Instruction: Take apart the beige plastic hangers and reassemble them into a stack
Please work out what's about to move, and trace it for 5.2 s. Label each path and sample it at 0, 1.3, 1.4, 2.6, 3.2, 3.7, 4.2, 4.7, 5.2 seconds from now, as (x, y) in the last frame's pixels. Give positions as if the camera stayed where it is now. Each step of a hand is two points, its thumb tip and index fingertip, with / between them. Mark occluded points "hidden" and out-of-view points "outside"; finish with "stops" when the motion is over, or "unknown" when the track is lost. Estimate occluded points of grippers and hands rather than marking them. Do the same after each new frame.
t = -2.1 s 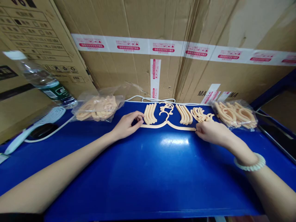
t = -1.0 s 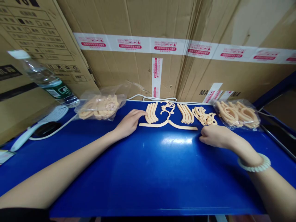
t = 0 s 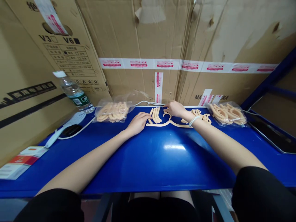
beige hanger arm: (150, 115) (163, 130) (161, 125) (158, 130) (158, 126) (158, 124) stops
beige hanger hook: (166, 108) (176, 123) (179, 122) (176, 121) (177, 123) (169, 123) (169, 122) stops
left hand: (145, 120)/(153, 119) (166, 131)/(165, 131) (166, 131)/(159, 127) (165, 134)/(162, 134) (166, 132)/(162, 129) (170, 135)/(163, 126) stops
right hand: (165, 110)/(164, 108) (176, 123)/(175, 123) (174, 127)/(177, 126) (172, 129)/(175, 130) (171, 131)/(174, 133) (174, 124)/(172, 124) (182, 121)/(179, 121) (189, 110)/(188, 110) (180, 120)/(183, 118)

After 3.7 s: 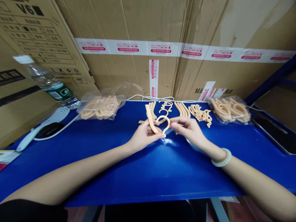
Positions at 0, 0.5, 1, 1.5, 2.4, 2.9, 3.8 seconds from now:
beige hanger hook: (165, 121) (165, 120) (164, 119) (164, 119) (160, 130) (160, 126) (170, 111)
beige hanger arm: (179, 110) (179, 110) (181, 110) (176, 107) (174, 124) (175, 124) (183, 125)
left hand: (165, 136)/(158, 125) (164, 135)/(157, 124) (164, 135)/(157, 124) (164, 135)/(156, 124) (165, 138)/(155, 129) (164, 138)/(156, 129) (149, 121)/(145, 119)
right hand: (170, 124)/(168, 122) (180, 117)/(177, 118) (189, 106)/(188, 106) (178, 118)/(181, 115) (165, 136)/(165, 132) (165, 136)/(166, 133) (184, 126)/(183, 124)

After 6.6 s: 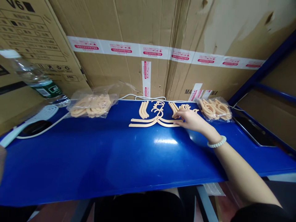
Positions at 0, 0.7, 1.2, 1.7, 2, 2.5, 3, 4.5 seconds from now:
right hand: (175, 122)/(174, 119) (175, 125)/(174, 123) (175, 125)/(173, 123) (175, 124)/(173, 122) (175, 124)/(173, 122) (175, 124)/(173, 123) (170, 108)/(167, 108) (166, 115)/(164, 113)

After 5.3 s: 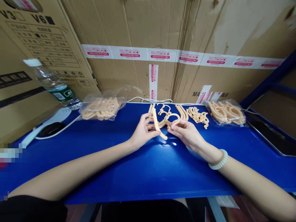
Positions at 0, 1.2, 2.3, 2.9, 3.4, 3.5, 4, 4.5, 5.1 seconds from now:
beige hanger arm: (156, 125) (151, 129) (150, 123) (149, 122) (148, 123) (148, 122) (146, 123) stops
beige hanger hook: (175, 118) (173, 119) (161, 120) (160, 120) (160, 119) (160, 119) (161, 119) (157, 124) (157, 125)
beige hanger arm: (180, 112) (180, 112) (180, 112) (179, 111) (174, 109) (175, 115) (176, 110) (174, 119) (174, 123)
left hand: (162, 133)/(153, 119) (162, 133)/(155, 134) (165, 135)/(156, 131) (164, 134)/(158, 131) (163, 133)/(159, 131) (163, 133)/(160, 131) (162, 132)/(160, 128) (162, 136)/(160, 134) (162, 136)/(160, 135)
right hand: (170, 127)/(174, 125) (167, 128)/(171, 129) (176, 116)/(175, 118) (179, 118)/(177, 120) (185, 110)/(182, 111) (184, 111)/(182, 113) (172, 125)/(173, 117) (166, 132)/(165, 128) (165, 135)/(165, 131)

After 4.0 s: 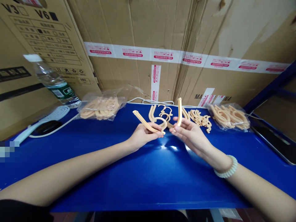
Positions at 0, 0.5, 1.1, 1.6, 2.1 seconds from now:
beige hanger arm: (147, 125) (146, 126) (147, 126) (147, 126) (147, 118)
beige hanger hook: (162, 121) (158, 127) (158, 127) (161, 125) (166, 104)
beige hanger arm: (180, 112) (178, 122) (177, 125) (174, 123) (183, 121)
left hand: (164, 135)/(161, 131) (163, 139)/(161, 137) (164, 140)/(161, 138) (164, 138)/(161, 135) (149, 116)/(144, 115)
right hand: (174, 128)/(176, 119) (168, 135)/(167, 131) (167, 138)/(166, 134) (165, 138)/(169, 138) (188, 122)/(189, 119)

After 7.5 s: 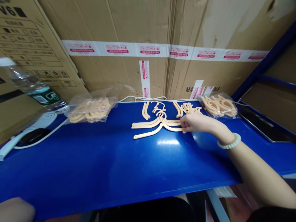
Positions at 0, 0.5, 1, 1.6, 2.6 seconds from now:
beige hanger arm: (143, 111) (144, 110) (144, 109) (139, 109) (155, 127)
beige hanger hook: (161, 105) (161, 105) (162, 105) (166, 101) (168, 112)
right hand: (184, 131)/(185, 131) (180, 118)/(178, 118) (171, 110)/(165, 107) (167, 102)/(165, 102) (169, 123)/(172, 118)

